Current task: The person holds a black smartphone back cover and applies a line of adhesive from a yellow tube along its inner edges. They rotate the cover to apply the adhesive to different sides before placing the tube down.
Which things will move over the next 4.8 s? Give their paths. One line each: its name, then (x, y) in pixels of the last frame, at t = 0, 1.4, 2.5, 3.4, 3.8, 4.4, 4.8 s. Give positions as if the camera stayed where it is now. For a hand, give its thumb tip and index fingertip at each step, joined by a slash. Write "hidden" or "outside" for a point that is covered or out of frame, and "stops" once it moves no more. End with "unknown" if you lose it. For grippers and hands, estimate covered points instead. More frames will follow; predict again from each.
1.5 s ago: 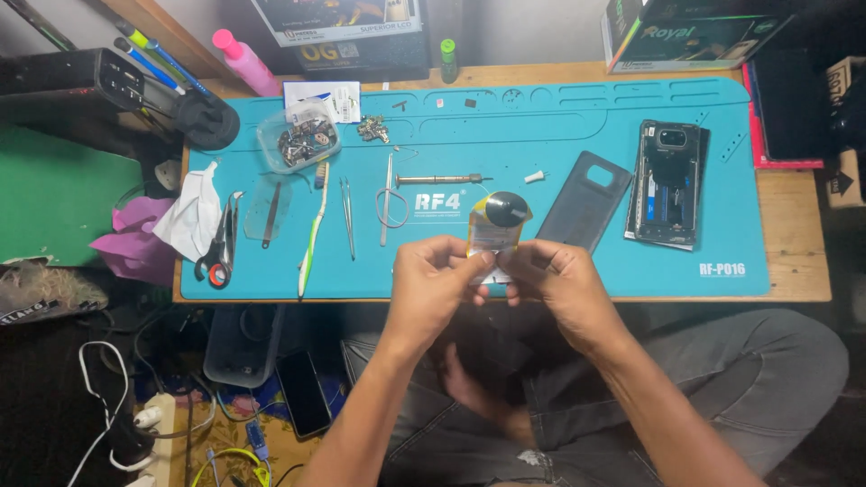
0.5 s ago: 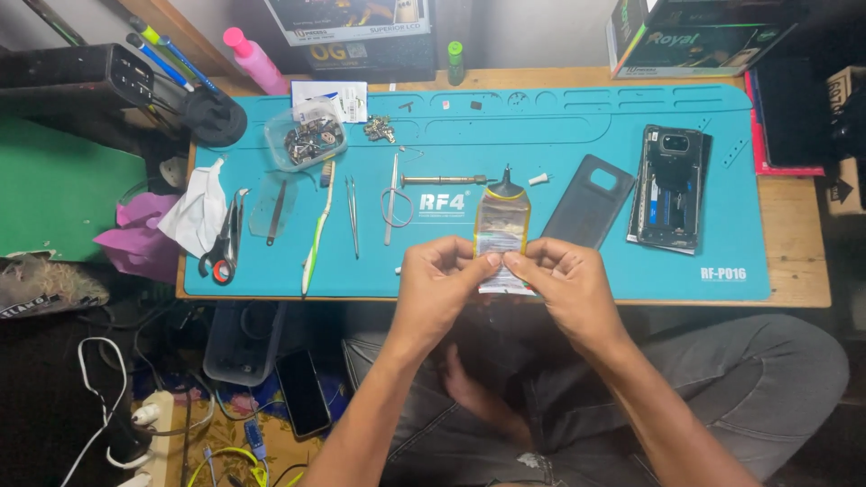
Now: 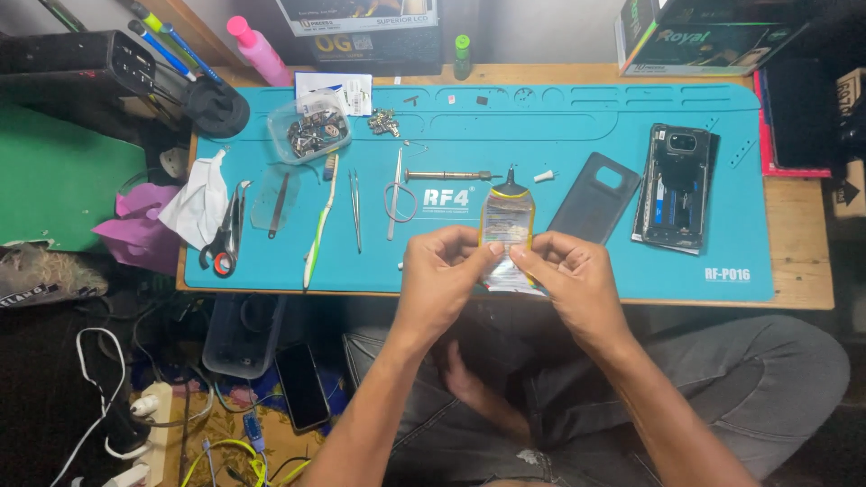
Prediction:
yellow adhesive tube: (509, 230) (514, 238) (529, 202) (517, 192) (516, 181) (521, 184) (516, 191)
left hand: (509, 245)/(504, 244) (514, 247)/(508, 246) (516, 259)/(520, 243) (497, 234)/(501, 236) (499, 223)/(497, 217) (501, 241)/(511, 228) (499, 235)/(501, 228)
right hand: (513, 251)/(516, 257) (509, 241)/(508, 240) (525, 214)/(530, 184) (524, 213)/(524, 197) (507, 221)/(515, 197) (517, 229)/(518, 206) (506, 231)/(509, 217)

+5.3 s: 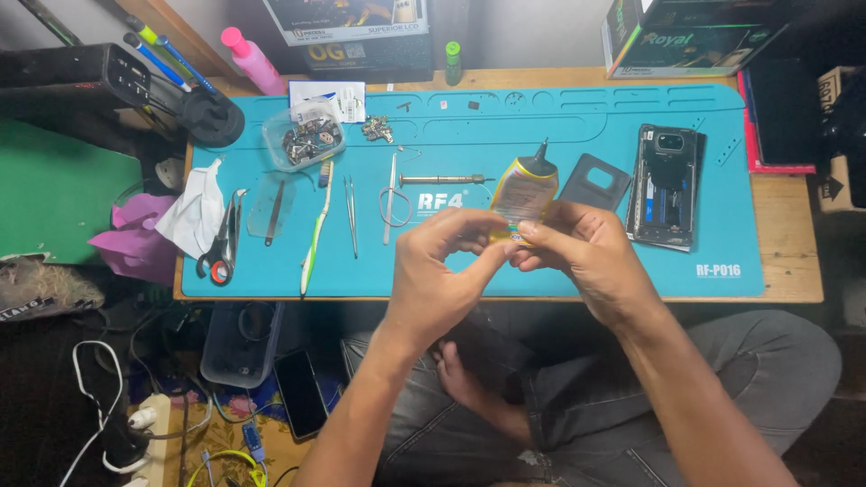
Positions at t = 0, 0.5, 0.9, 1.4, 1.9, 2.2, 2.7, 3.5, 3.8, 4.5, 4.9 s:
yellow adhesive tube: (524, 193) (513, 201) (513, 213) (509, 219) (503, 218) (490, 220) (472, 222) (486, 231) (499, 232) (530, 237) (530, 236)
black smartphone back cover: (593, 188) (593, 188) (593, 188) (593, 188) (593, 188) (593, 188) (593, 188) (564, 184) (558, 183) (532, 182) (533, 180)
left hand: (514, 243)/(509, 225) (504, 232)/(502, 221) (507, 242)/(512, 229) (503, 238)/(502, 233) (496, 232)/(450, 179) (501, 230)/(497, 203) (470, 236)/(477, 208) (501, 241)/(501, 225) (515, 246)/(512, 228) (548, 247)/(534, 243) (549, 243)/(532, 242)
right hand: (514, 224)/(513, 223) (508, 219)/(501, 217) (520, 212)/(508, 225) (511, 221)/(498, 211) (501, 219)/(490, 221) (510, 224)/(494, 228) (582, 221)/(621, 162) (578, 168)/(551, 148) (560, 162)/(510, 152) (533, 175)/(484, 184) (531, 173)/(482, 182)

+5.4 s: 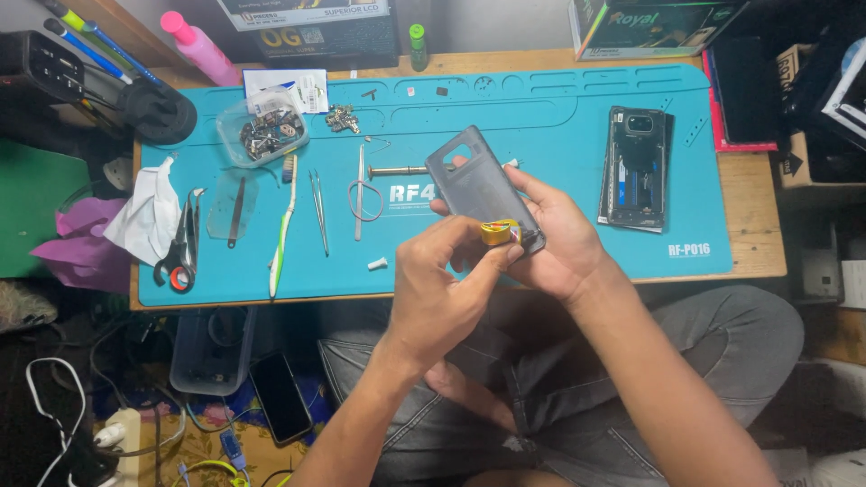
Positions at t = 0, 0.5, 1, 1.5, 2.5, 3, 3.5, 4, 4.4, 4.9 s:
yellow adhesive tube: (499, 234) (495, 234) (490, 233) (483, 229) (469, 221) (463, 216) (456, 211) (452, 207) (445, 201) (436, 194)
black smartphone back cover: (484, 193) (479, 197) (473, 203) (462, 206) (448, 221) (458, 229) (465, 229) (466, 234) (456, 238) (449, 242)
left hand: (521, 243)/(505, 240) (514, 240)/(501, 242) (510, 238)/(498, 238) (505, 234)/(492, 239) (490, 225)/(480, 234) (488, 220)/(480, 230) (479, 208)/(472, 218) (468, 205)/(463, 218) (459, 199)/(456, 205) (451, 194)/(446, 206)
right hand: (501, 164)/(450, 178) (499, 168)/(446, 183) (497, 163)/(443, 175) (490, 158)/(435, 183) (484, 168)/(442, 191) (489, 175)/(450, 197) (495, 189)/(458, 207) (495, 194)/(457, 210) (494, 198)/(457, 215) (496, 204)/(461, 221)

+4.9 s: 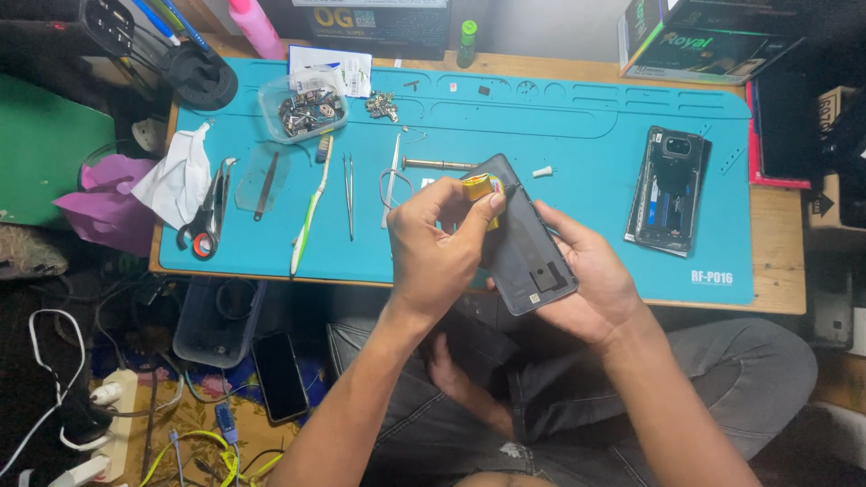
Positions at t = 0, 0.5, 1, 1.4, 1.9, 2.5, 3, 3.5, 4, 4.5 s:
yellow adhesive tube: (482, 191) (475, 184) (467, 180) (460, 175) (455, 174) (453, 177) (448, 178) (446, 178) (441, 181) (439, 184)
black smartphone back cover: (516, 237) (518, 239) (516, 244) (516, 245) (519, 245) (523, 241) (528, 237) (532, 234) (537, 231) (540, 226)
left hand: (497, 193)/(490, 204) (490, 186)/(485, 196) (486, 178)/(482, 192) (479, 172)/(476, 186) (481, 172)/(478, 184) (473, 173)/(467, 187) (469, 175)/(464, 191) (461, 181)/(462, 185) (456, 183)/(457, 191) (456, 185)/(454, 193)
right hand: (533, 208)/(496, 221) (533, 210)/(493, 222) (527, 207)/(487, 223) (527, 209)/(488, 229) (531, 208)/(487, 221) (541, 206)/(487, 204) (547, 204)/(493, 197) (554, 202)/(493, 201) (562, 198)/(502, 190) (565, 195)/(506, 181)

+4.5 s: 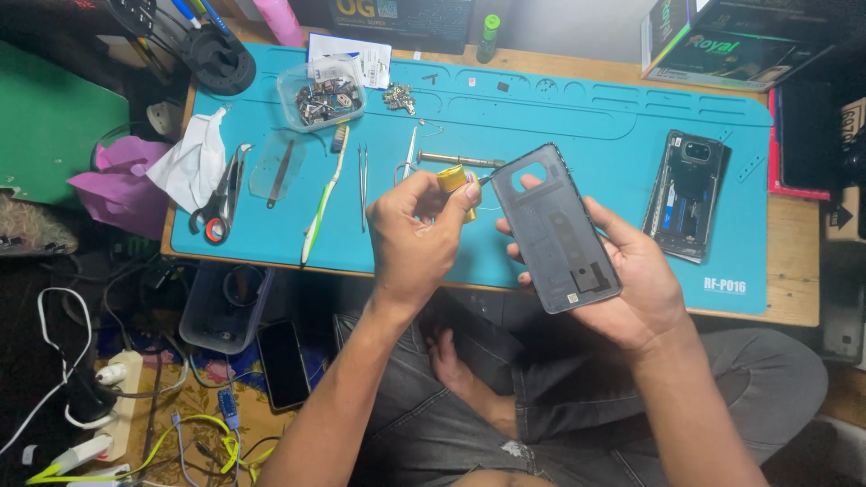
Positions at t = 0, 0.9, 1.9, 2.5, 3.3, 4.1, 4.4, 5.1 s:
yellow adhesive tube: (457, 181) (465, 191) (476, 202) (481, 210) (486, 221) (494, 231) (497, 233) (501, 240)
black smartphone back cover: (556, 229) (553, 225) (556, 219) (557, 215) (562, 214) (564, 210) (565, 207) (568, 200)
left hand: (474, 183)/(471, 191) (481, 192)/(470, 217) (491, 206)/(481, 224) (495, 215)/(474, 245) (499, 226)/(478, 259) (509, 236)/(474, 267) (511, 242)/(477, 269) (518, 248)/(479, 276)
right hand: (584, 198)/(524, 181) (582, 196)/(524, 181) (588, 192)/(532, 180) (589, 184)/(530, 172) (590, 181)/(539, 163) (595, 176)/(543, 161) (596, 175)/(545, 158) (598, 167)/(551, 151)

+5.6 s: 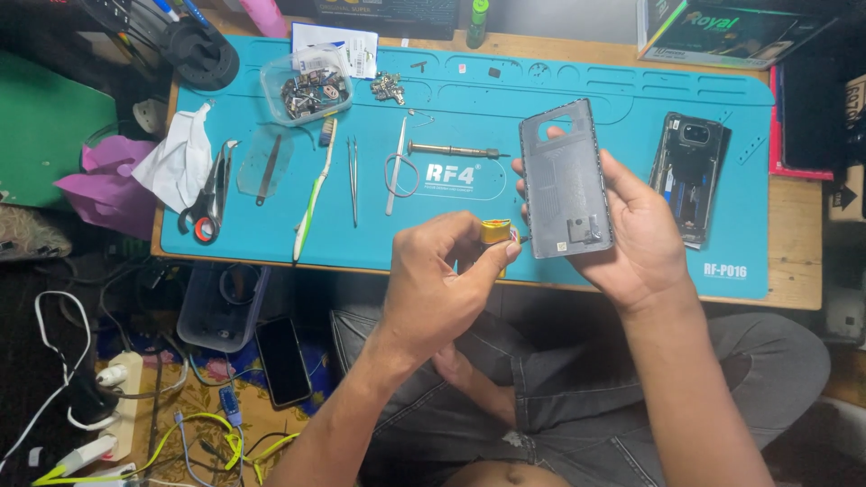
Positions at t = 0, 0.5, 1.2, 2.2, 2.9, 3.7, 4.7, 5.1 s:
yellow adhesive tube: (498, 234) (499, 234) (497, 193) (517, 149) (520, 152) (527, 161) (537, 170) (543, 175)
black smartphone back cover: (566, 180) (567, 174) (609, 150) (640, 126) (642, 128) (646, 125) (650, 122) (651, 120)
left hand: (517, 244)/(478, 270) (517, 245)/(480, 270) (513, 199)/(498, 229) (531, 154)/(519, 171) (536, 157)/(521, 175) (543, 165)/(531, 184) (554, 174)/(537, 194) (558, 181)/(544, 197)
right hand: (596, 146)/(547, 130) (596, 143)/(548, 128) (656, 143)/(633, 99) (679, 139)/(682, 84) (680, 140)/(687, 84) (682, 138)/(693, 83) (686, 139)/(698, 81) (687, 138)/(700, 83)

